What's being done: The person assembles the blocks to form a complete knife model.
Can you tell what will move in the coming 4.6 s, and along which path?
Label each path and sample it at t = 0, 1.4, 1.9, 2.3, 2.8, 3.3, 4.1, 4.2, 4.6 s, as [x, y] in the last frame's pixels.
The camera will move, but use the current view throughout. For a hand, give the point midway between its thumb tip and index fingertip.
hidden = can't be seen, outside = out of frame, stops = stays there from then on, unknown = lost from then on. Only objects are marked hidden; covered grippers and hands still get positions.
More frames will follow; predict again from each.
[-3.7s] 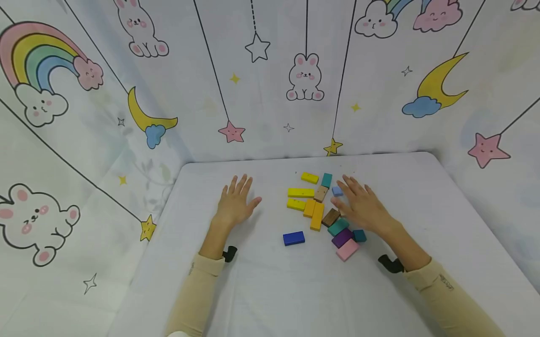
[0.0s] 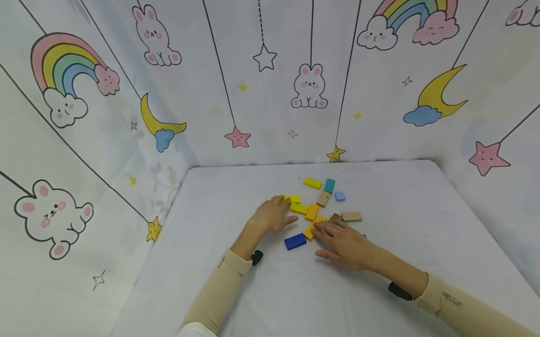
long yellow block: [288, 199] [270, 202] [267, 202] [263, 202] stops
long orange block: [314, 228] [300, 224] [295, 222] [291, 220] [289, 217] [286, 212] [285, 204] stops
short yellow block: [299, 209] [295, 207] [294, 206] [293, 205] [292, 203] [291, 200] [288, 197] stops
short orange block: [312, 213] [311, 210] [310, 209] [309, 208] [308, 206] [307, 204] [307, 200] stops
left hand: [295, 209] [277, 211] [273, 209] [265, 210] stops
right hand: [316, 244] [300, 241] [294, 238] [291, 236] [287, 230] [284, 225] [282, 217] stops

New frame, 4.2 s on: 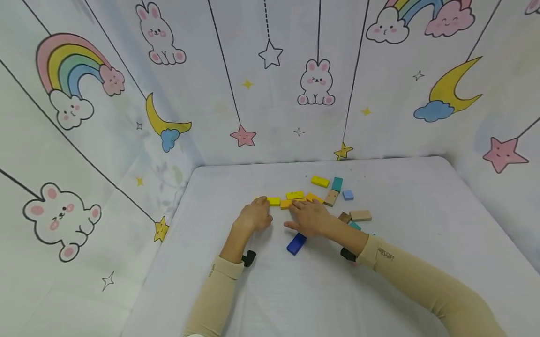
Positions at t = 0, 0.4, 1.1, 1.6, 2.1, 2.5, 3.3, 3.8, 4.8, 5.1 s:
short yellow block: [295, 196] [294, 194] [294, 192] [294, 192] [294, 192] [294, 191] [294, 191] [300, 190] [309, 191] [311, 192]

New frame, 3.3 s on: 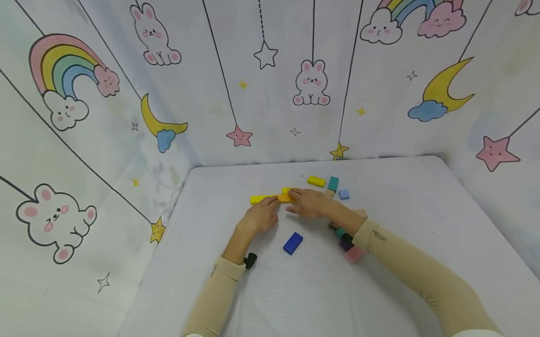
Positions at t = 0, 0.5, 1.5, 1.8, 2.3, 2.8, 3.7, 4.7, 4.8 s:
short yellow block: [290, 191] [296, 190] [305, 190] [307, 191] [310, 192] [310, 194] stops
right hand: [289, 200] [295, 199] [304, 201] [307, 202] [310, 204] [311, 205] [312, 208] unknown

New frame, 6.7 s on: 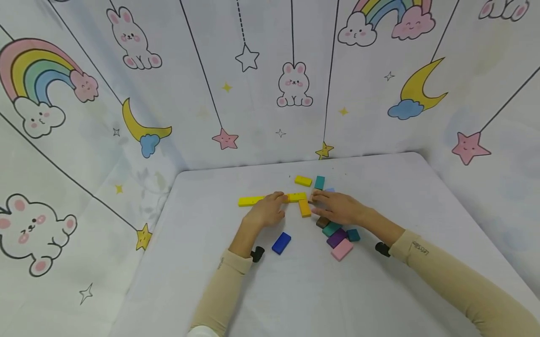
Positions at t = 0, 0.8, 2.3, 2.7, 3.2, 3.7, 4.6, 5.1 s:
right hand: [314, 206] [315, 206] [312, 206] [311, 207] [309, 207] [309, 207] [308, 207] [304, 211]

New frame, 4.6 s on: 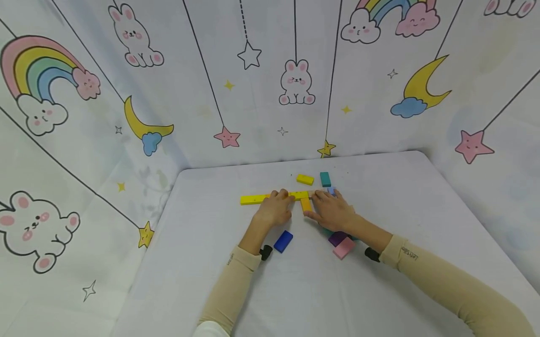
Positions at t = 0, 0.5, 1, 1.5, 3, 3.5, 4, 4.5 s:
short orange block: [306, 206] [306, 206] [307, 206] [311, 208] [324, 211] [328, 207] [333, 203] [335, 200]
right hand: [310, 205] [306, 210] [310, 219] [313, 224] [324, 223] [329, 220] [332, 215] [333, 212]

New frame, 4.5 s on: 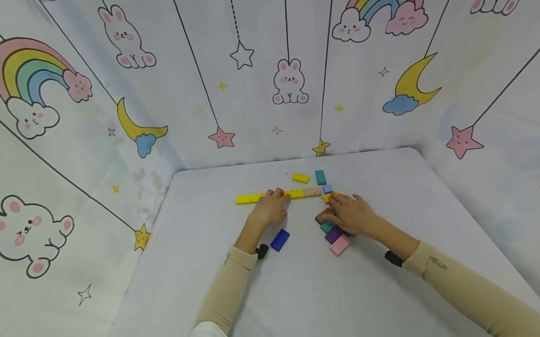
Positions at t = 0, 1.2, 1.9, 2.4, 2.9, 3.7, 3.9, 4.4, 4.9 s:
right hand: [329, 210] [327, 201] [324, 200] [324, 200] [323, 201] [321, 193] [321, 188] [321, 183] [318, 181]

